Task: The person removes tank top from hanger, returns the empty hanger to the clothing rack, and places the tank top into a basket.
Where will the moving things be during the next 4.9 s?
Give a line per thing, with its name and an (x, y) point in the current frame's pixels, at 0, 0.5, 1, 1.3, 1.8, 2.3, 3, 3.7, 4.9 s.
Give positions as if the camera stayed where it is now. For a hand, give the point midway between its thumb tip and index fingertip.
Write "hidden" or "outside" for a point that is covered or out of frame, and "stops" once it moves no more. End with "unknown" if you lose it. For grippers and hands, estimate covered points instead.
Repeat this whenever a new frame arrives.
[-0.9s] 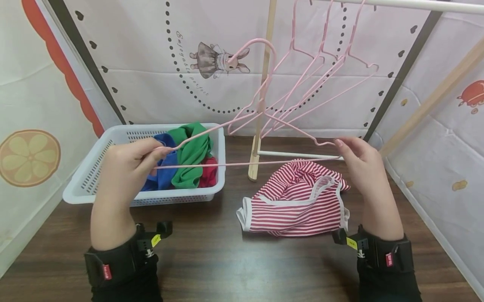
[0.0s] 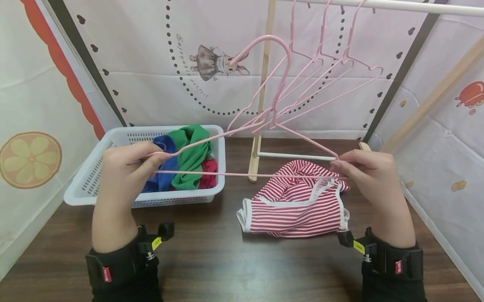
pink wire hanger: (266, 144) (285, 138) (340, 112) (370, 96) (413, 92) (434, 97) (419, 98) (397, 83) (369, 84)
left hand: (160, 154) (135, 142) (174, 147) (189, 156) (200, 163) (218, 163) (229, 168) (232, 170) (234, 173)
right hand: (324, 163) (343, 162) (376, 165) (389, 163) (408, 165) (425, 170) (412, 164) (392, 133) (361, 122)

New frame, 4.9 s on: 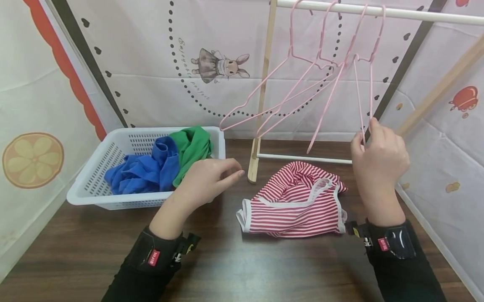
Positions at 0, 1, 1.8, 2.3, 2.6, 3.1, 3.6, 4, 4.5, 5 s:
red and white striped tank top: (295, 203) (295, 203) (295, 203) (291, 205) (291, 205) (291, 209) (295, 200) (270, 198) (277, 200) (280, 201)
pink wire hanger: (365, 88) (345, 87) stops
left hand: (234, 173) (247, 191) (257, 209) (259, 216) (255, 223) (245, 226) (250, 188) (239, 163) (252, 166) (267, 189)
right hand: (358, 124) (329, 140) (286, 186) (288, 198) (290, 198) (297, 196) (300, 181) (297, 179) (292, 182) (291, 184)

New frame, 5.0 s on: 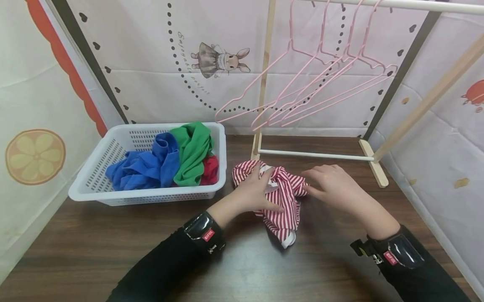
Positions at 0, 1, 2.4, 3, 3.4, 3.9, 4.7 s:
red and white striped tank top: (281, 197) (280, 203) (244, 161) (211, 152) (182, 147) (138, 130) (130, 136)
left hand: (268, 186) (261, 190) (213, 152) (178, 142) (148, 137) (105, 127) (98, 140)
right hand: (292, 180) (288, 184) (285, 161) (267, 158) (258, 158) (255, 156) (250, 158)

